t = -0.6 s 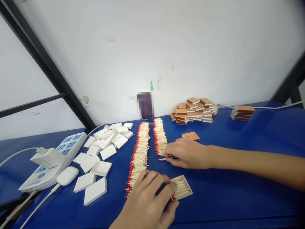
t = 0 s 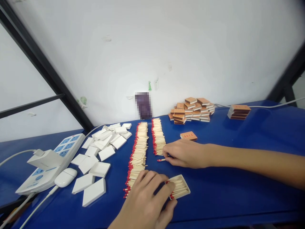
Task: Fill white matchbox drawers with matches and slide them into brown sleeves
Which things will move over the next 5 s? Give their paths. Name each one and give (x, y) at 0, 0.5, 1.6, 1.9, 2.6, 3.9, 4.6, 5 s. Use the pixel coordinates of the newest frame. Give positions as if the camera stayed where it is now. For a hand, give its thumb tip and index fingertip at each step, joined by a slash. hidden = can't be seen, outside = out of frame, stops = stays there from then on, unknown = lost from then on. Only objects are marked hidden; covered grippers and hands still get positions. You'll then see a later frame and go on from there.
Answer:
right hand: (169, 159)/(171, 162) (172, 158)/(174, 160) (165, 162)/(164, 164) (163, 162)/(164, 163) (167, 158)/(162, 160) (167, 160)/(164, 163) (167, 161)/(170, 163) (168, 164)/(171, 164)

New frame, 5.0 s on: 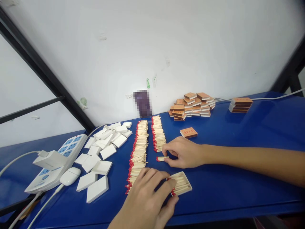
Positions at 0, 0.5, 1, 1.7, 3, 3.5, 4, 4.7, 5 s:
white matchbox drawer with matches: (180, 183) (180, 183) (180, 184) (180, 184) (174, 180) (176, 180) (176, 180) (177, 179) (174, 178)
small bunch of red-tipped matches: (163, 158) (163, 159) (163, 159) (162, 159) (163, 159) (170, 161) (171, 161) (174, 160) (173, 161)
left hand: (173, 193)/(178, 186) (173, 194)/(178, 186) (172, 194)/(178, 187) (172, 195)/(177, 188) (167, 189)/(168, 181) (165, 190)/(169, 180) (165, 189)/(169, 181) (166, 189)/(171, 180) (164, 187)/(168, 175)
right hand: (167, 160)/(170, 160) (167, 156)/(163, 156) (168, 157)/(163, 160) (171, 162)/(164, 168) (168, 159)/(171, 161) (174, 162)/(178, 163) (175, 164)/(177, 163) (182, 164)/(188, 161) (181, 165)/(182, 165)

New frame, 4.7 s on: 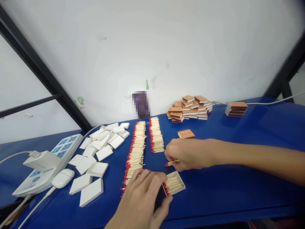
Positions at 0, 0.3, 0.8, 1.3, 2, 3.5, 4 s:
brown matchbox sleeve: (186, 134) (186, 134) (186, 134) (186, 134) (186, 134) (189, 176) (183, 181)
small bunch of red-tipped matches: (172, 163) (171, 164) (172, 180) (169, 181) hidden hidden hidden
left hand: (163, 193)/(169, 184) (162, 191)/(165, 178) (163, 190)/(167, 179) (163, 190)/(168, 180) (165, 191)/(170, 184) (166, 190)/(173, 176) (170, 194)/(173, 176)
right hand: (180, 167)/(186, 164) (179, 168)/(180, 169) (182, 186)/(187, 185) (179, 182)/(187, 185) (175, 179)/(179, 182) (195, 191)/(189, 171) (191, 190)/(186, 178)

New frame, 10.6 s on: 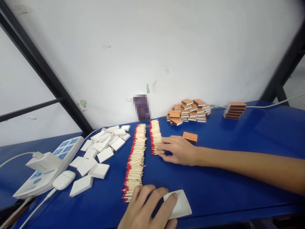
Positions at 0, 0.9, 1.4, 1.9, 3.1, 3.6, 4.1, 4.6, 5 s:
bunch of red-tipped matches: (157, 151) (158, 154) (158, 155) (158, 158) (159, 161) (159, 162) (160, 162) stops
right hand: (161, 153)/(160, 154) (159, 157)/(160, 156) (159, 158)/(161, 156) (160, 158)/(163, 156) (162, 164)/(159, 158) (162, 164)/(158, 156) (162, 165)/(160, 158) (161, 171)/(160, 159) (162, 170)/(160, 158)

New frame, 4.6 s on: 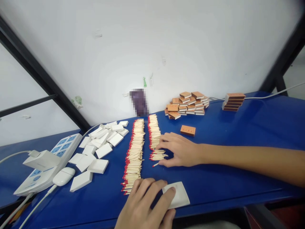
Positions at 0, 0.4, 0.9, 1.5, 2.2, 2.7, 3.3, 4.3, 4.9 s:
right hand: (159, 164)/(158, 152) (160, 163)/(157, 152) (160, 162)/(159, 155) (160, 164)/(158, 154) (161, 162)/(155, 155) (169, 157)/(154, 151) (165, 162)/(163, 164) (165, 166)/(167, 170) (166, 166)/(169, 170)

